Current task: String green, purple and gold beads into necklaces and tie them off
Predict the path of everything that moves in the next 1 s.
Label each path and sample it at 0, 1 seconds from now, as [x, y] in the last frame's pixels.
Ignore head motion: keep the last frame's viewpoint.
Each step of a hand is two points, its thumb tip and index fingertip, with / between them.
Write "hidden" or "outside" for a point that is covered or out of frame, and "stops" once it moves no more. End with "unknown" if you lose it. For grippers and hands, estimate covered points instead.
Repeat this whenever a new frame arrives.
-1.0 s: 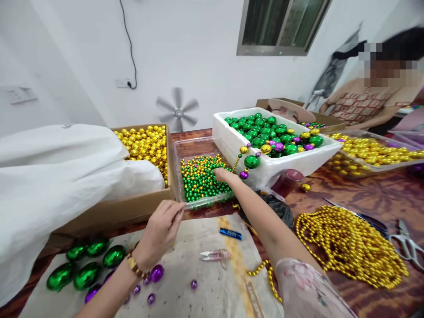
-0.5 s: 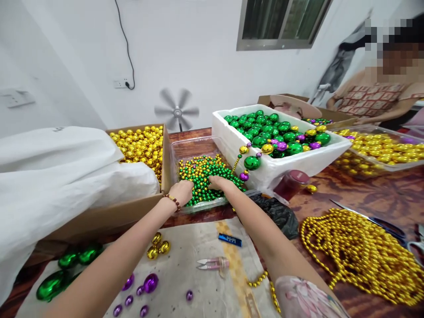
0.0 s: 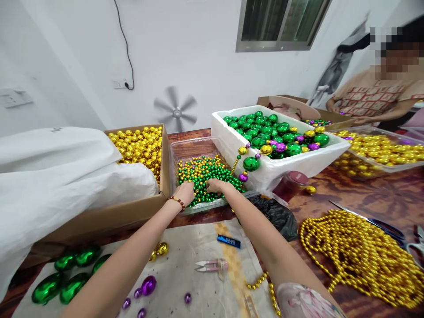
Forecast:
left hand: [192, 192]/[196, 192] [191, 180]/[195, 182]
right hand: [205, 192]/[207, 191] [205, 177]/[201, 178]

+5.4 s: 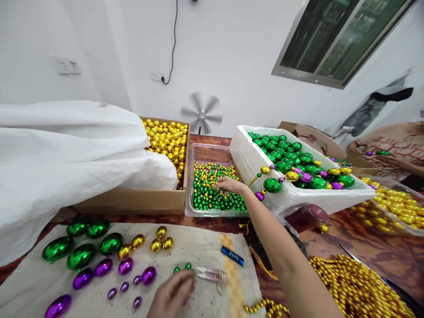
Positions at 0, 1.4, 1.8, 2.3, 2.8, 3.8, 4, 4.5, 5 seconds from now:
needle with white thread: hidden outside outside outside outside outside outside [212, 313] outside
handful of small gold beads: hidden [183, 242] [180, 251] hidden hidden [184, 253] stops
left hand: [190, 276]/[195, 273] [183, 231]/[187, 227] [186, 242]/[186, 242] [185, 245]/[189, 249] [183, 254]/[187, 252] outside outside outside outside
right hand: [212, 188]/[217, 191] [192, 244]/[191, 239] [225, 195]/[224, 195] [216, 191]/[219, 194] [206, 233]/[208, 235] outside outside outside outside

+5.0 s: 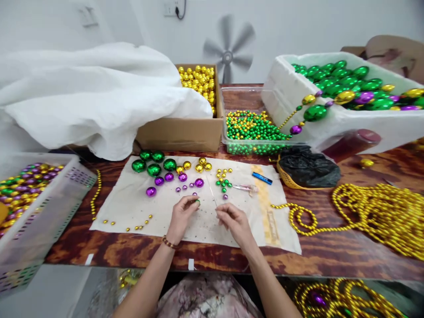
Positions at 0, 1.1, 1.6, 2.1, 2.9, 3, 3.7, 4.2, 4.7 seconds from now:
large purple oval bead: [151, 191] [151, 191] [151, 192] [158, 191] [164, 184] [165, 185] [161, 183] [163, 183] [171, 189]
small green bead: [197, 202] [178, 191] [197, 215] [193, 221] [190, 220] [190, 219] [189, 219] [188, 218] [186, 212]
needle with white thread: [213, 196] [195, 216] [191, 203] [186, 207] [182, 207] stops
left hand: [199, 202]/[199, 199] [178, 191]/[180, 187] [151, 193]/[147, 187] [161, 196]/[157, 185] [162, 187]/[161, 176] [163, 187]/[162, 177] [158, 184]/[157, 175] [160, 184]/[159, 175] [170, 193]/[167, 180]
right hand: [218, 212]/[217, 212] [206, 231]/[203, 235] [200, 220]/[199, 224] [197, 225]/[195, 230] [194, 224]/[192, 230] [194, 223]/[192, 229] [192, 222]/[191, 229] [192, 222]/[191, 229] [189, 216]/[186, 221]

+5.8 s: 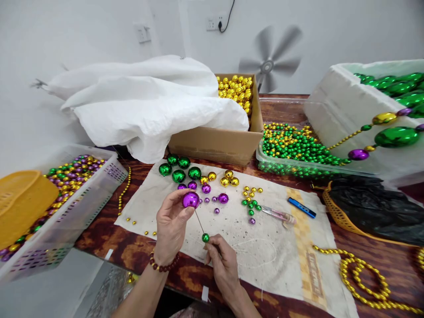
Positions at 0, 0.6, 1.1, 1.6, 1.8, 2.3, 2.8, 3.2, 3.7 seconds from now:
large purple oval bead: [191, 201] [212, 211] [238, 242] [245, 238] [249, 236] [244, 225] [225, 228] [222, 226] [230, 228]
small green bead: [205, 238] [212, 222] [230, 236] [248, 251] [252, 249] [249, 238] [231, 243] [229, 241] [225, 241]
needle with white thread: [200, 223] [209, 208] [233, 226] [238, 222] [241, 218] [235, 210] [217, 208] [215, 211] [245, 213]
small gold bead: hidden hidden hidden hidden hidden [242, 180] [210, 192] [210, 196] [234, 214]
left hand: [193, 206]/[186, 191] [212, 221]/[208, 203] [241, 217]/[245, 219] [253, 190]/[254, 193] [261, 191]/[259, 190] [245, 176]/[243, 176] [209, 189]/[213, 187] [210, 191]/[214, 192] [240, 208]/[239, 212]
right hand: [210, 244]/[206, 251] [214, 228]/[210, 234] [238, 254]/[233, 260] [244, 253]/[239, 255] [246, 253]/[241, 254] [246, 247]/[239, 247] [233, 254]/[227, 254] [231, 250]/[226, 249] [246, 224]/[243, 218]

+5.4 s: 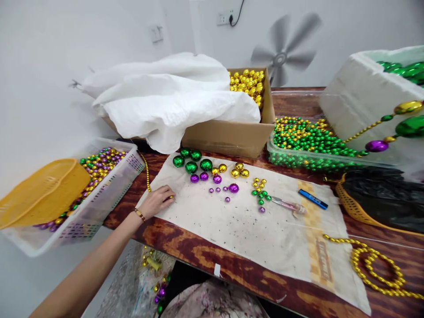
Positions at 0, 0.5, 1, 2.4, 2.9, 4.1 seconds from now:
large green oval bead: [191, 167] [191, 164] [191, 168] [206, 182] [213, 190] [208, 187]
left hand: [174, 199]/[175, 199] [198, 165]/[189, 160] [200, 170]/[187, 156] [206, 187]/[204, 170] [213, 196]/[212, 177] [207, 193]/[206, 174]

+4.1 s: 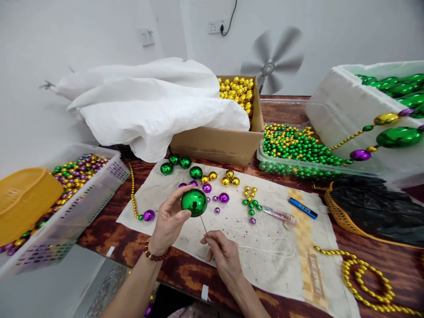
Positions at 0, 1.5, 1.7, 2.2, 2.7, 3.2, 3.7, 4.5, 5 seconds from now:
needle with white thread: [203, 225] [200, 220] [202, 221] [203, 222] [204, 224] [195, 219] [210, 222] [213, 220] [260, 184]
large green oval bead: [193, 202] [190, 192] [192, 193] [197, 203] [196, 206] [182, 193] [182, 174] hidden hidden
large green oval bead: [195, 172] [195, 172] [195, 172] [195, 172] [195, 172] [195, 172] [195, 172] [198, 166] [219, 220]
left hand: [191, 210]/[191, 188] [188, 194]/[189, 177] [190, 195]/[191, 178] [196, 208]/[196, 187] [191, 212]/[193, 190] [178, 192]/[178, 180] [185, 178]/[184, 169] [200, 168]/[196, 162] [216, 220]/[218, 204]
right hand: [208, 237]/[204, 242] [207, 239]/[202, 244] [207, 238]/[203, 243] [206, 230]/[201, 235] [206, 232]/[201, 236] [205, 236]/[200, 239] [217, 240]/[214, 244] [220, 237]/[215, 242] [240, 212]/[236, 213]

